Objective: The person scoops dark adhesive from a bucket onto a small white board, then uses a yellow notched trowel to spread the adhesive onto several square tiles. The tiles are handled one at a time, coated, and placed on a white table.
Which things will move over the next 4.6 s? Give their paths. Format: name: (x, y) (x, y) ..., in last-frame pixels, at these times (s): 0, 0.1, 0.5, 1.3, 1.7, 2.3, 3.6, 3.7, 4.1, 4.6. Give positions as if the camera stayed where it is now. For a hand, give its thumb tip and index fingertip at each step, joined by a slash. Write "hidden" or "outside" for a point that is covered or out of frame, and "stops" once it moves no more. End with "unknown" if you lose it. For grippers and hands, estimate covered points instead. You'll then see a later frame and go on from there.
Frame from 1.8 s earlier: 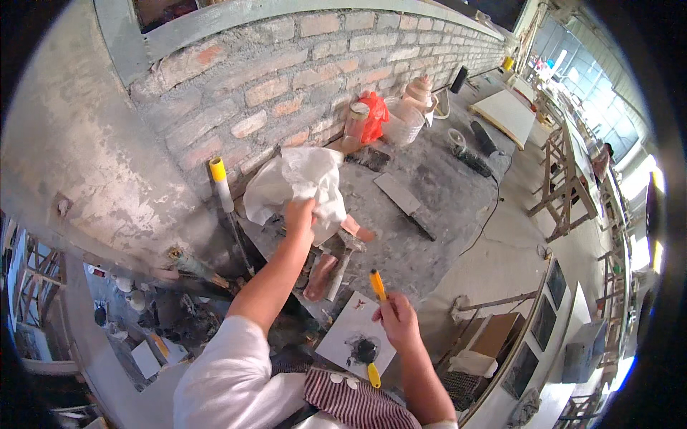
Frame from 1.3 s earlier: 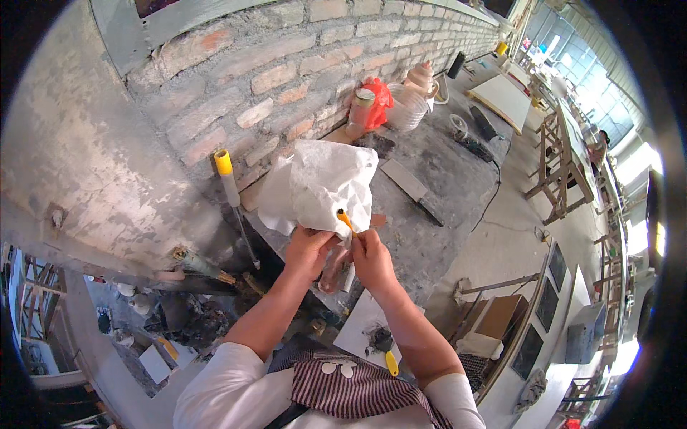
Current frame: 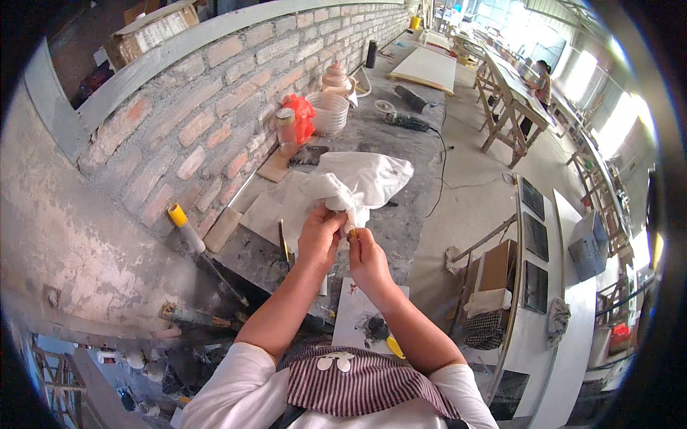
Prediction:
white cloth: (352, 182) (366, 184) (354, 177) (502, 256) (536, 366) outside outside (481, 428) (471, 415) (508, 389)
orange utility knife: (352, 233) (356, 232) (366, 240) (506, 304) (500, 382) outside outside outside (474, 422) (514, 420)
left hand: (342, 212)/(342, 201) (347, 209)/(349, 199) (346, 183)/(347, 175) (477, 293)/(492, 275) (482, 339)/(492, 337) (484, 380)/(499, 372) (481, 382)/(495, 374) (482, 382)/(495, 374) (481, 381)/(495, 374) (486, 382)/(487, 369)
right hand: (353, 239)/(354, 237) (358, 240)/(360, 237) (370, 260)/(369, 257) (490, 307)/(489, 298) (523, 396)/(526, 399) outside outside (487, 428)/outside (471, 417)/(471, 421) (509, 409)/(507, 409)

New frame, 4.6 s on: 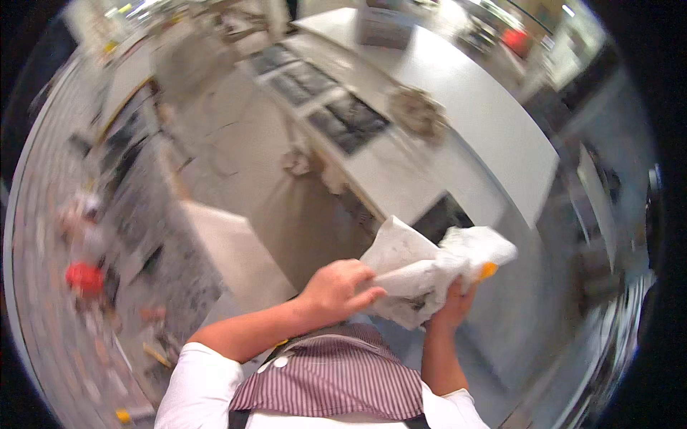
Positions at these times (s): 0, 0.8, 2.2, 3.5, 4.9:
white cloth: (424, 268) (119, 344) (128, 335) hidden hidden
orange utility knife: (485, 272) (273, 289) (315, 294) (452, 209) (416, 190)
yellow-handled scraper: (266, 342) (266, 342) (282, 316) (439, 179) (426, 174)
small white mixing board: (241, 339) (241, 339) (247, 308) (413, 166) (440, 152)
left hand: (379, 295)/(371, 277) (148, 365)/(126, 371) (256, 357)/(254, 343) (372, 181)/(380, 183) (382, 184)/(394, 169)
right hand: (459, 276)/(465, 264) (270, 300)/(277, 300) (302, 310)/(307, 313) (441, 202)/(439, 197) (416, 194)/(425, 191)

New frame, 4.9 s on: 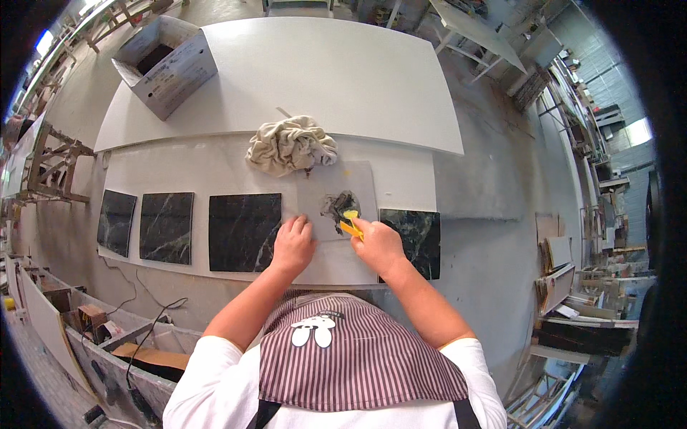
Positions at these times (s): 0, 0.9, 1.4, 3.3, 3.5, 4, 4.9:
orange utility knife: (350, 231) (464, 255) (453, 262) (483, 257) (479, 256) (469, 265) (451, 285)
yellow-handled scraper: (351, 218) (461, 243) (449, 255) (473, 236) (467, 236) (452, 248) (429, 266)
dark green marble tile: (411, 243) (411, 243) (409, 245) (393, 265) (387, 267) (371, 263) (343, 240)
left hand: (313, 243)/(310, 222) (362, 273)/(359, 259) (377, 274)/(367, 257) (328, 273)/(344, 263) (324, 279)/(336, 260) (305, 277)/(323, 258) (273, 263)/(295, 253)
right hand: (354, 237)/(356, 222) (457, 252)/(448, 252) (446, 261)/(438, 257) (462, 253)/(464, 231) (458, 251)/(459, 228) (448, 264)/(450, 241) (429, 284)/(429, 257)

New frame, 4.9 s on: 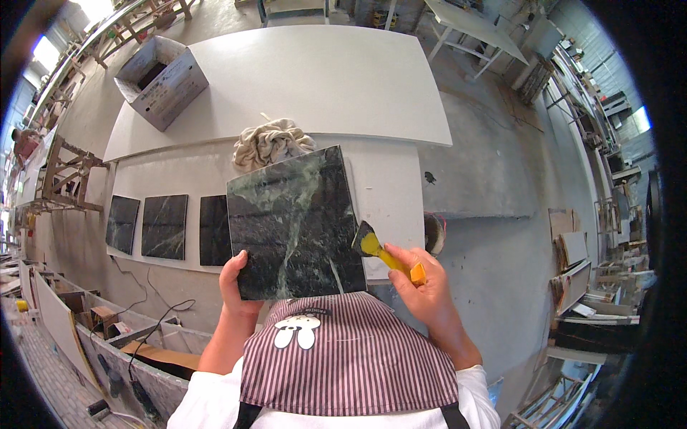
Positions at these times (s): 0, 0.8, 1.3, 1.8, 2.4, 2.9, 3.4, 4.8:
orange utility knife: (418, 275) (376, 242) (372, 214) (322, 175) (316, 205) (325, 238) (410, 244) (442, 191)
yellow-handled scraper: (379, 251) (358, 226) (336, 233) stops
dark green marble tile: (294, 227) (253, 222) (247, 230) (258, 237) (254, 226) (245, 211) (266, 203) (383, 146)
left hand: (239, 252)/(259, 243) (207, 257)/(220, 243) (207, 268)/(219, 251) (221, 274)/(230, 250) (221, 266)/(223, 243) (205, 249)/(218, 230) (217, 234)/(232, 221) (389, 216)/(399, 209)
right hand: (393, 274)/(390, 245) (365, 242)/(371, 225) (377, 232)/(373, 215) (343, 204)/(333, 171) (338, 233)/(326, 203) (350, 269)/(336, 239) (423, 262)/(414, 243) (409, 184)/(418, 201)

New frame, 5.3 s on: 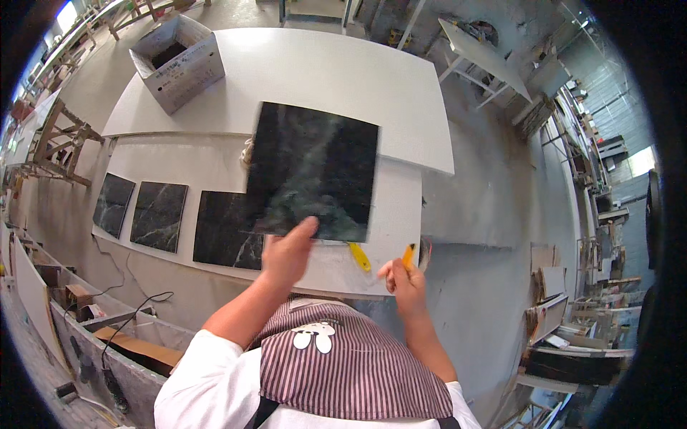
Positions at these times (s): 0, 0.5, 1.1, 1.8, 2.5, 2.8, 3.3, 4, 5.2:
orange utility knife: (408, 257) (366, 267) (343, 238) (366, 225) (346, 238) (349, 255) (361, 288) (361, 258) (304, 204)
yellow-handled scraper: (357, 253) (349, 246) (319, 223) (309, 210) (301, 210) (308, 230) (317, 262) (350, 241) hidden
dark green marble tile: (311, 174) (235, 226) (238, 238) (247, 237) (255, 239) (252, 238) (247, 229) (241, 227) (247, 233)
left hand: (310, 222)/(313, 211) (233, 263)/(232, 251) (239, 275)/(240, 263) (248, 280)/(249, 263) (243, 279)/(248, 259) (241, 277)/(246, 257) (237, 266)/(248, 251) (233, 262)/(243, 248) (245, 281)/(244, 258)
right hand: (392, 264)/(384, 273) (360, 269)/(364, 245) (343, 246)/(343, 226) (354, 237)/(347, 213) (328, 249)/(330, 218) (334, 265)/(332, 237) (347, 294)/(338, 262) (358, 265)/(362, 242) (314, 226)/(310, 203)

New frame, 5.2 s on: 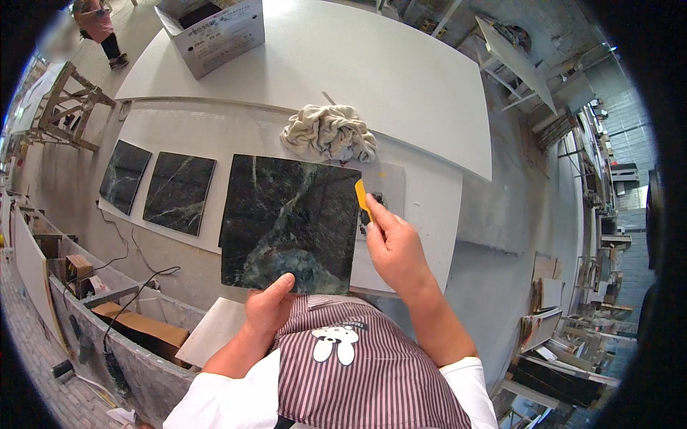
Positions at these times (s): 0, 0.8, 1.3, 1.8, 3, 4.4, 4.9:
orange utility knife: (363, 201) (366, 229) (378, 188) (379, 187) (416, 275) (442, 262) (388, 210)
dark green marble tile: (291, 224) (277, 210) (299, 219) (300, 219) (327, 198) (344, 232) (290, 252)
left hand: (287, 278)/(284, 251) (273, 257)/(271, 233) (291, 274)/(289, 243) (292, 274)/(290, 243) (307, 244)/(320, 222) (319, 277)/(332, 266) (278, 303)/(269, 273)
right hand: (373, 226)/(369, 199) (382, 257)/(376, 227) (385, 221)/(385, 188) (384, 218)/(386, 188) (424, 293)/(416, 280) (453, 276)/(449, 263) (399, 213)/(395, 207)

